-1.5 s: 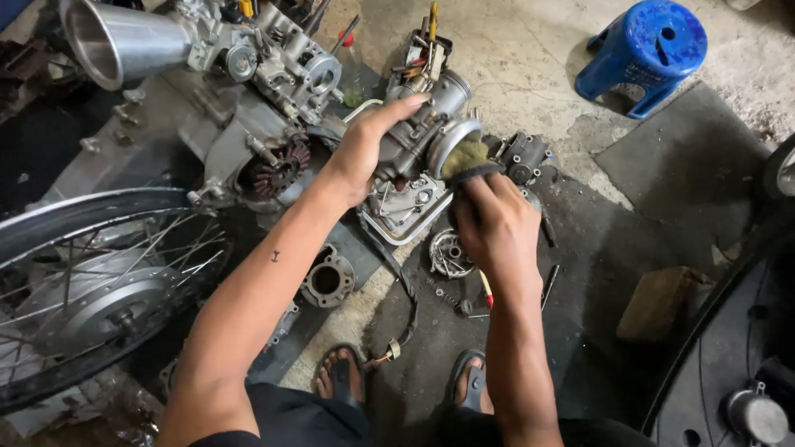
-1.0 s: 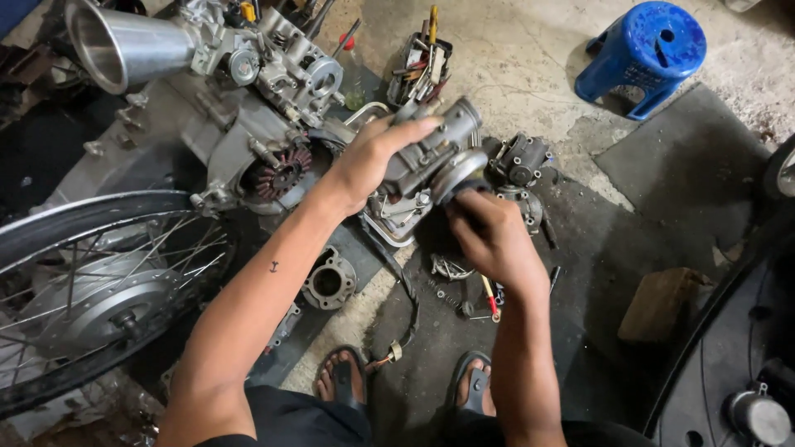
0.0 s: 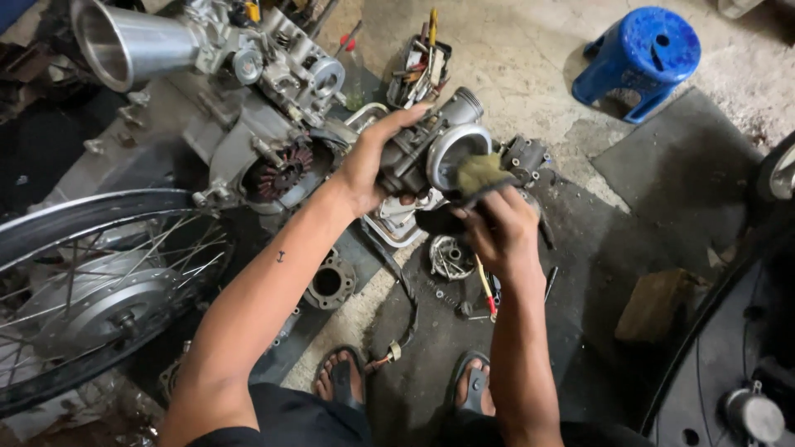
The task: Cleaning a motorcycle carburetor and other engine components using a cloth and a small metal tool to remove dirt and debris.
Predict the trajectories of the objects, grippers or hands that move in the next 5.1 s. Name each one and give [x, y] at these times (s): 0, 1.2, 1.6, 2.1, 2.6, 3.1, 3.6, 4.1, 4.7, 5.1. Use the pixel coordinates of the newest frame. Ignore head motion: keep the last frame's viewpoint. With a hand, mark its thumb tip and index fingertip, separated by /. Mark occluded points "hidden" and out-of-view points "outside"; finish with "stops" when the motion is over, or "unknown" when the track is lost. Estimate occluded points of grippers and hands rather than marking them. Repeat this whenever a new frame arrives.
silver carburetor body: [435, 147] [453, 192] [464, 206] [440, 158] [451, 163] [459, 141] [438, 114] [489, 141] [491, 146] [519, 153]
dark dirty cloth: [479, 180] [517, 161] [515, 167] [496, 220] [454, 256] [438, 224] [496, 205] [427, 248] [356, 275] [375, 278]
left hand: [425, 95]/[443, 137] [456, 175]/[469, 179] [472, 182]/[471, 193] [423, 116]/[455, 104] [449, 131]/[469, 134] [442, 122]/[451, 133] [416, 88]/[444, 74] [469, 106]/[491, 93] [473, 119]/[482, 106] [503, 123]/[524, 153]
right hand: [446, 201]/[463, 201] [506, 180]/[486, 162] [511, 182]/[506, 184] [488, 227]/[486, 218] [441, 234]/[440, 227] [436, 225]/[442, 202] [509, 199]/[512, 192] [446, 236]/[429, 237] [351, 281]/[358, 254] [467, 322]/[467, 326]

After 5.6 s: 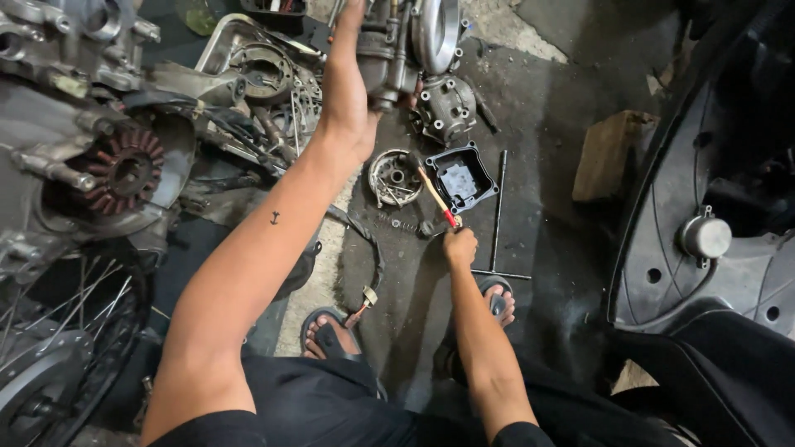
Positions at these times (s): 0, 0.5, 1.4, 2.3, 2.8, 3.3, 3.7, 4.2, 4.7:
silver carburetor body: [404, 47] [396, 97] [396, 170] [392, 170] [381, 173] [381, 173] [381, 173] hidden hidden
dark dirty cloth: [298, 267] [298, 267] [298, 267] [298, 267] [298, 267] [244, 258] [250, 258] hidden [313, 298]
thin metal needle: [441, 234] [445, 233] [480, 237] [452, 225] [449, 205] [338, 214] [371, 193] [361, 211] [398, 199]
left hand: [360, 10]/[403, 25] [381, 69]/[404, 95] [396, 153]/[359, 154] [383, 154]/[363, 151] [359, 169]/[351, 172] [300, 244]/[301, 241] [330, 182]/[320, 184] [372, 151]/[363, 140] [366, 188]/[358, 199]
right hand: [451, 228]/[459, 234] [456, 219]/[457, 230] [482, 230]/[488, 225] [459, 224]/[461, 221] [464, 199]/[466, 195] [367, 201]/[370, 198] [397, 182]/[396, 182] [392, 186]/[393, 184] [424, 173]/[420, 170]

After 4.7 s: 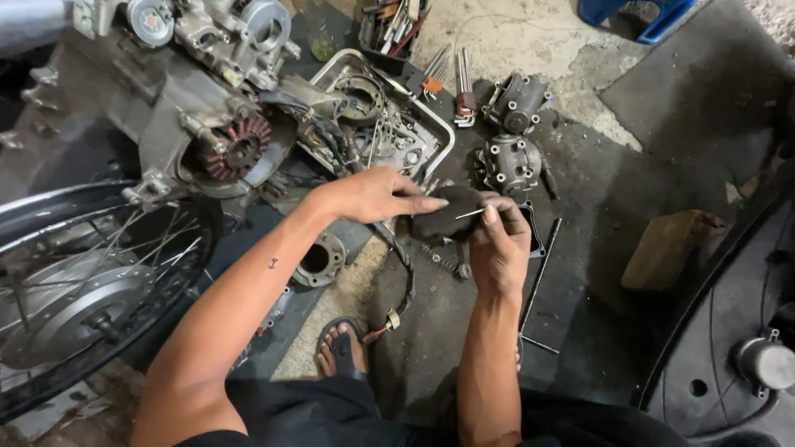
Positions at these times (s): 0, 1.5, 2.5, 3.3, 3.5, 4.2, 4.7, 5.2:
dark dirty cloth: [445, 216] [462, 201] [466, 186] [469, 181] [477, 196] [446, 182] [465, 211] [417, 208]
thin metal needle: [470, 214] hidden hidden hidden [454, 189] hidden hidden hidden
left hand: [435, 205]/[422, 217] [461, 194]/[473, 194] [475, 187]/[477, 172] [482, 181]/[486, 177] [486, 185]/[489, 181] [446, 148]/[458, 152] [473, 184]/[479, 189] [438, 166]/[440, 187]
right hand: [487, 208]/[484, 205] [480, 197]/[480, 194] [483, 185]/[475, 197] [505, 185]/[489, 192] [490, 189]/[481, 200] [495, 198]/[486, 206] [481, 195]/[474, 207] [532, 208]/[525, 212]

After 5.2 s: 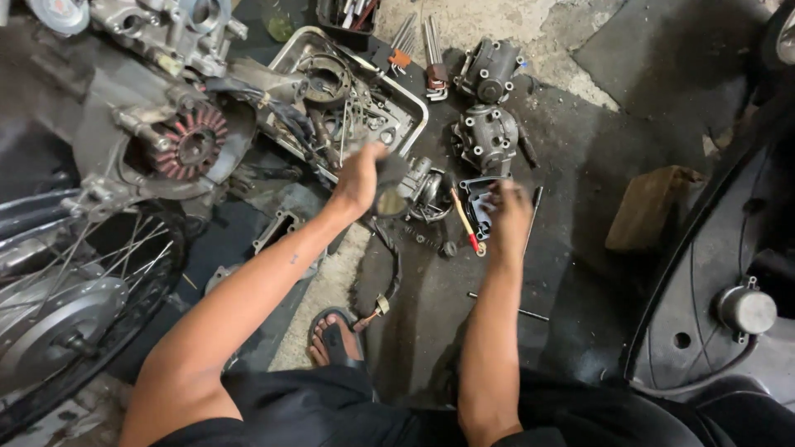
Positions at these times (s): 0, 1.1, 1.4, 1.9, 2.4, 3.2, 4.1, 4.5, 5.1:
silver carburetor body: [422, 189] [422, 184] [438, 171] [435, 195] [414, 205] [428, 206] [421, 199] stops
dark dirty cloth: [389, 192] [383, 275] stops
thin metal needle: hidden hidden [498, 171] [514, 111] [441, 211] [459, 229] [443, 225] hidden hidden
left hand: [402, 146]/[409, 168] [423, 195]/[389, 178] [433, 193]/[398, 163] [428, 217]/[408, 161] [429, 224]/[403, 160] [433, 225]/[423, 156] [427, 224]/[398, 158] [427, 225]/[400, 155] [429, 222]/[406, 155]
right hand: [506, 180]/[500, 185] [477, 203]/[472, 208] [499, 185]/[493, 188] [523, 135]/[515, 137] [444, 201]/[440, 198] [512, 246]/[475, 224] [479, 230]/[457, 219] [462, 226]/[451, 219] [466, 217]/[453, 211]

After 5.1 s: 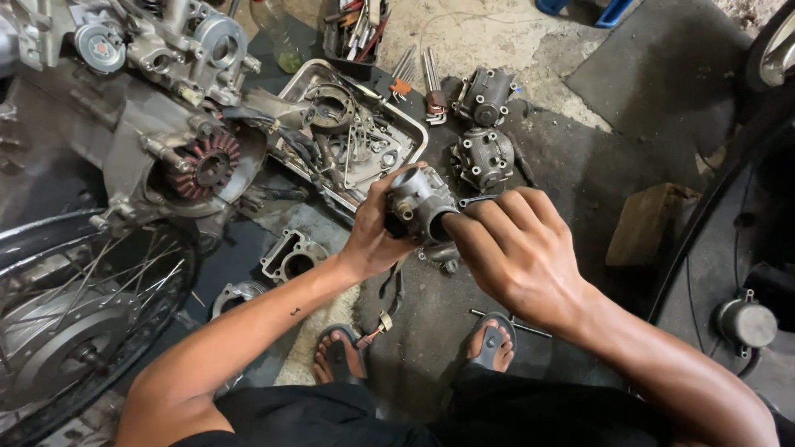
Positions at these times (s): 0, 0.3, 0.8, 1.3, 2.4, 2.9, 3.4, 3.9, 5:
silver carburetor body: [424, 207] [425, 209] [428, 214] [431, 218] [436, 212] [422, 213] [437, 214] [465, 216] [499, 217]
dark dirty cloth: [383, 288] [383, 288] [383, 288] [383, 288] [383, 288] [383, 288] [383, 288] [383, 288] [400, 229]
left hand: [429, 233]/[407, 169] [431, 234]/[405, 172] [427, 237]/[408, 184] [434, 236]/[417, 179] [445, 241]/[418, 189] [434, 238]/[404, 190] [453, 245]/[420, 191] [463, 237]/[451, 194] [432, 220]/[431, 193]
right hand: [461, 222]/[449, 217] [466, 219]/[453, 221] [484, 237]/[461, 217] [490, 271]/[455, 240] [526, 268]/[529, 261] [487, 271]/[496, 262] [489, 222]/[482, 201] [467, 226]/[479, 186] [489, 225]/[512, 203]

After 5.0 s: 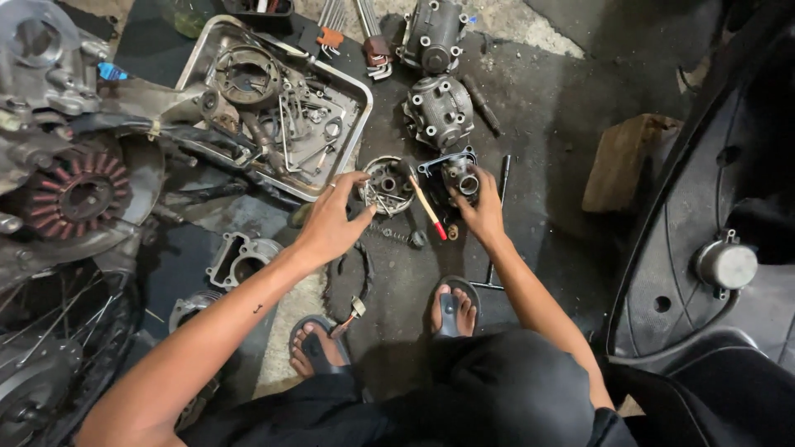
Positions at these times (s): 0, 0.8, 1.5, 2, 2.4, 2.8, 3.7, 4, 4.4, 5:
dark dirty cloth: [352, 211] [354, 212] [353, 213] [326, 210] [206, 202] [76, 221] [188, 212] [221, 186] [209, 217] [173, 259]
small brass ring: [453, 232] [453, 232] [452, 235] [423, 225] [361, 202] [144, 122] [240, 163] [252, 149] [275, 153] [304, 159]
left hand: [373, 210]/[368, 177] [368, 216]/[369, 181] [362, 224]/[373, 188] [338, 187]/[341, 153] [233, 128]/[225, 49] [120, 8]/outside [174, 93]/[219, 91] [228, 142]/[252, 110] [251, 123]/[255, 114] [179, 123]/[234, 141]
right hand: [449, 192]/[471, 165] [478, 197]/[500, 179] [448, 236]/[460, 229] [428, 225]/[424, 214] [280, 155]/[267, 141] [202, 102]/[192, 54] [275, 137]/[291, 100] [283, 121]/[293, 95] [272, 140]/[278, 115] [349, 118]/[333, 92]

